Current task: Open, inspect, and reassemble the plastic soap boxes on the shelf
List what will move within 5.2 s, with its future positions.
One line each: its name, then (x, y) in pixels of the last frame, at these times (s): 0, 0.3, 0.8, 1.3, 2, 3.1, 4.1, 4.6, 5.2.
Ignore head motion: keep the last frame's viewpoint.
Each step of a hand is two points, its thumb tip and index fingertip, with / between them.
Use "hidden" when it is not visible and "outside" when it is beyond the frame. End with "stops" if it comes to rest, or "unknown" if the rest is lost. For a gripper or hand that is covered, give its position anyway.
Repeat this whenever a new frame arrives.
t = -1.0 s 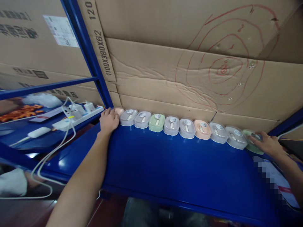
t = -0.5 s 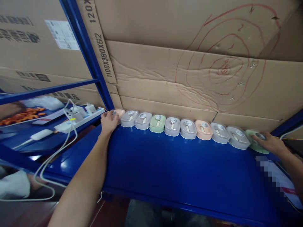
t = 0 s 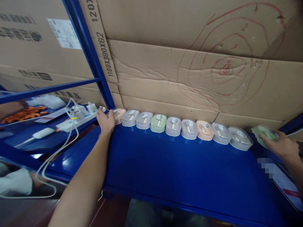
green soap box body: (264, 136) (236, 127) (182, 156) (183, 156) (167, 137) (183, 149) (182, 162) (171, 168) (172, 168)
clear soap box lid with sticker: (266, 134) (237, 124) (182, 152) (184, 149) (195, 139) hidden (187, 144) stops
cream soap box drip tray: hidden hidden hidden hidden (166, 137) (182, 148) (158, 134) (160, 141) (159, 141)
left hand: (110, 110)/(102, 107) (120, 105)/(116, 100) (183, 157)/(186, 137) (179, 168)/(185, 132) (167, 143)/(167, 130) (182, 166)/(183, 132) (160, 140)/(161, 130) (156, 153)/(161, 136) (155, 153)/(160, 134)
right hand: (259, 132)/(272, 132) (238, 128)/(241, 117) (185, 168)/(178, 145) (186, 160)/(182, 141) (196, 146)/(194, 134) (184, 163)/(186, 138) (188, 182)/(185, 151) (178, 187)/(173, 160) (179, 185)/(173, 155)

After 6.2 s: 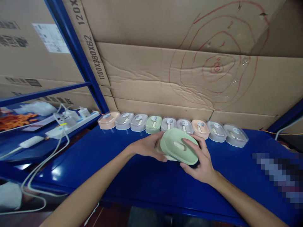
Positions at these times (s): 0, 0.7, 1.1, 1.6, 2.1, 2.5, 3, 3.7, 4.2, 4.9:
green soap box body: (179, 146) (180, 142) (177, 144) (176, 146) (175, 141) (178, 143) (176, 142) (161, 126) (172, 141) (177, 150)
clear soap box lid with sticker: hidden hidden hidden hidden hidden hidden hidden (181, 154) (186, 149) (178, 150)
cream soap box drip tray: (169, 151) (173, 145) (174, 145) (174, 146) (175, 140) (177, 142) (176, 142) (161, 126) (172, 141) hidden
left hand: (167, 163)/(176, 138) (168, 139)/(174, 133) (169, 142)/(173, 133) (170, 145)/(173, 135) (168, 145)/(171, 130) (173, 143)/(174, 132) (171, 141)/(172, 135) (156, 121)/(160, 119) (164, 125)/(171, 133) (175, 142)/(177, 140)
right hand: (180, 163)/(183, 140) (181, 155)/(181, 139) (180, 158)/(177, 143) (179, 160)/(176, 145) (186, 145)/(187, 133) (184, 147)/(186, 141) (186, 146)/(187, 140) (183, 166)/(180, 149) (182, 158)/(183, 141) (177, 164)/(175, 146)

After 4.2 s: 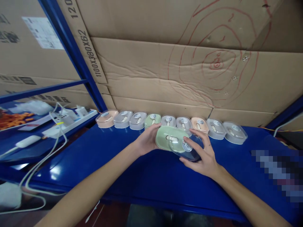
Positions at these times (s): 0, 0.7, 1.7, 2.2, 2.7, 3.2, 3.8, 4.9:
green soap box body: (171, 139) (176, 148) (175, 146) (167, 147) (143, 154) (144, 153) (108, 148) (87, 145)
clear soap box lid with sticker: (186, 147) (178, 148) (175, 146) (167, 146) (143, 151) (144, 150) (108, 144) (87, 141)
left hand: (163, 123)/(170, 131) (174, 140)/(177, 138) (171, 143)/(172, 135) (167, 133)/(166, 129) (153, 137)/(151, 139) (149, 142)/(148, 124) (108, 158)/(112, 140) (86, 154)/(93, 137)
right hand: (181, 156)/(182, 138) (176, 162)/(174, 144) (184, 146)/(182, 140) (177, 153)/(180, 155) (180, 148)/(179, 155) stops

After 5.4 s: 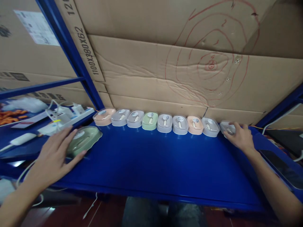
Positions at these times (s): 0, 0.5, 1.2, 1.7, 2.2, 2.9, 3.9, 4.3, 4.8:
grey soap box body: (229, 130) (178, 134) (172, 147) (173, 148) (167, 148) (167, 148) (168, 147) (170, 146) (181, 131)
clear soap box lid with sticker: (230, 127) (179, 130) (173, 144) (175, 143) (187, 136) (192, 142) (188, 143) stops
cream soap box drip tray: hidden hidden hidden hidden (167, 149) (166, 149) (168, 148) (170, 158) (168, 150)
left hand: (86, 149)/(80, 128) (159, 141)/(157, 114) (172, 163)/(176, 132) (172, 164)/(171, 126) (164, 165)/(170, 140) (164, 164)/(170, 140) (164, 164)/(171, 135) (163, 163)/(169, 128) (163, 163)/(168, 142)
right hand: (225, 130)/(230, 124) (185, 144)/(182, 129) (173, 159)/(169, 142) (176, 150)/(173, 136) (187, 143)/(184, 132) (193, 150)/(188, 135) (170, 159)/(166, 144) (173, 152)/(170, 141) (186, 136)/(183, 131)

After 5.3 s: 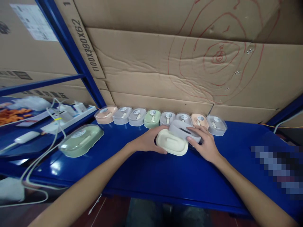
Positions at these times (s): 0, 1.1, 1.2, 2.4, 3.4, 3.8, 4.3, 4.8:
grey soap box body: (185, 132) (190, 125) (191, 124) (176, 137) (174, 141) (169, 134) (165, 129) (166, 130)
cream soap box drip tray: (172, 143) (169, 133) (167, 131) (172, 139) (174, 140) (169, 133) (165, 129) (166, 129)
left hand: (167, 155)/(172, 130) (165, 133)/(166, 122) (163, 131)/(164, 120) (163, 124)/(171, 127) (170, 140)/(171, 130) (165, 134)/(165, 126) (159, 123)/(161, 122) (155, 118)/(164, 121)
right hand: (187, 137)/(186, 129) (199, 127)/(189, 128) (202, 125)/(190, 127) (177, 153)/(178, 132) (182, 140)/(181, 131) (189, 137)/(188, 135) (183, 152)/(181, 133) (186, 155)/(184, 132)

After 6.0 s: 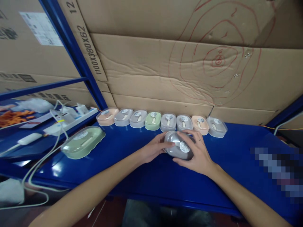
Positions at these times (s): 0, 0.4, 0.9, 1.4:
left hand: (177, 143)/(177, 134) (174, 144)/(175, 134) (173, 148)/(176, 137) (171, 135)/(170, 129)
right hand: (175, 157)/(178, 132) (185, 140)/(182, 133) (184, 146)/(184, 142) (184, 140)/(184, 140)

